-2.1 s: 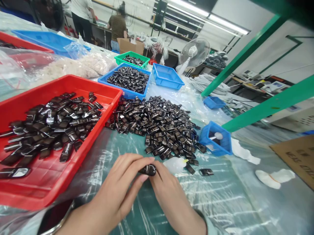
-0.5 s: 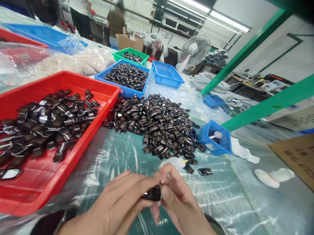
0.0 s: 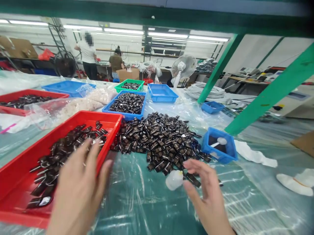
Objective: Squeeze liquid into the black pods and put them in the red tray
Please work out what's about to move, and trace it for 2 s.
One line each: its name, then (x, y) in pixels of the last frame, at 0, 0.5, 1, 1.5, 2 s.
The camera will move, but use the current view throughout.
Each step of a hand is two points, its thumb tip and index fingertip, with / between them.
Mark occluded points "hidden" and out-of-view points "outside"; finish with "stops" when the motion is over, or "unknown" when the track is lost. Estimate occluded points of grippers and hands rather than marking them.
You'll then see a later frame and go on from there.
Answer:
left hand: (120, 165)/(116, 144) (138, 131)/(135, 126) (137, 158)/(138, 147) (135, 183)/(140, 177) (148, 172)/(150, 172)
right hand: (185, 179)/(189, 165) (175, 187)/(172, 173) (173, 192)/(170, 175) (172, 190)/(169, 174) (175, 186)/(172, 171)

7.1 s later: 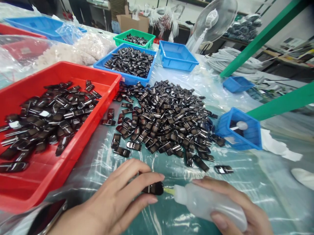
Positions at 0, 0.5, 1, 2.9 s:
translucent squeeze bottle with yellow nozzle: (210, 206) (209, 197) (187, 161) (191, 171)
glossy black pod: (154, 188) (151, 181) hidden hidden
left hand: (153, 195)/(164, 178) (148, 185)/(161, 170) unknown
right hand: (209, 208)/(196, 185) (210, 199)/(196, 177) (188, 170)/(197, 159) (233, 195)/(221, 198)

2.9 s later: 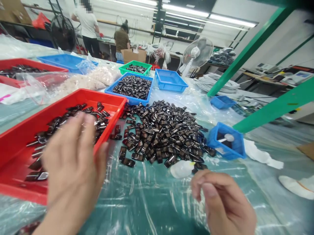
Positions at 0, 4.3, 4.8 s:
left hand: (95, 151)/(81, 117) (156, 209)/(159, 190) (154, 208)/(158, 189)

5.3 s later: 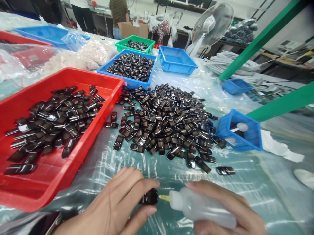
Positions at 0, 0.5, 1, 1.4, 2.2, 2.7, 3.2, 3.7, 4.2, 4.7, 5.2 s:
translucent squeeze bottle with yellow nozzle: hidden (185, 166) (188, 174) (188, 174) (188, 174) (187, 164) (206, 174) (228, 188) (227, 201) (218, 203) (218, 202)
glossy black pod: (150, 196) (127, 160) (134, 163) (143, 182) (107, 141) hidden hidden hidden hidden hidden hidden
glossy black pod: hidden hidden hidden hidden hidden hidden (148, 164) (142, 176) (153, 173) (155, 183) (156, 192)
left hand: (149, 202)/(159, 184) (127, 161)/(136, 166) (132, 170)/(141, 156) (140, 186)/(152, 172) (118, 166)/(131, 149) (112, 150)/(126, 140) (143, 165)/(149, 166) (153, 175)/(144, 181) (145, 176)/(162, 165) (153, 188)/(165, 174) (155, 198)/(168, 181)

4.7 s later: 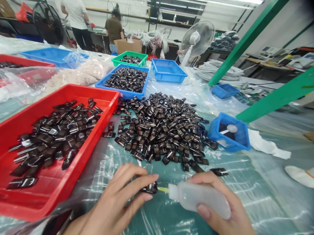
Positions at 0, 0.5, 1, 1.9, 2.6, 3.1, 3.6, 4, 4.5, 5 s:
translucent squeeze bottle with yellow nozzle: (200, 198) (200, 198) (198, 198) (200, 199) (200, 198) (196, 177) (174, 170) stops
glossy black pod: (149, 187) (150, 196) (150, 198) (152, 191) (151, 192) (140, 171) (134, 162) (141, 171) (143, 176) (145, 187)
left hand: (147, 192)/(158, 178) (150, 201)/(161, 184) (151, 205)/(159, 188) (144, 197)/(157, 178) (146, 198)/(158, 179) (137, 176)/(146, 162) (132, 168)/(140, 155) (132, 178)/(145, 163) (135, 182)/(148, 168) (139, 190)/(153, 176)
right hand: (200, 198)/(190, 185) (202, 198)/(191, 186) (203, 199)/(190, 186) (204, 205)/(193, 185) (206, 202)/(194, 185) (197, 180)/(188, 166) (183, 184)/(182, 179) (148, 173)/(141, 174) (152, 177)/(142, 179) (157, 184)/(154, 185)

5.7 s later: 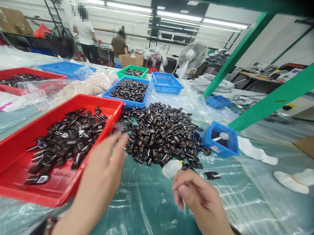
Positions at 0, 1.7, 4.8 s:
translucent squeeze bottle with yellow nozzle: (172, 168) (180, 177) hidden
left hand: (120, 152)/(124, 136) (145, 186)/(147, 195) (146, 193)/(155, 178)
right hand: (180, 184)/(176, 192) (178, 178)/(174, 167) unknown

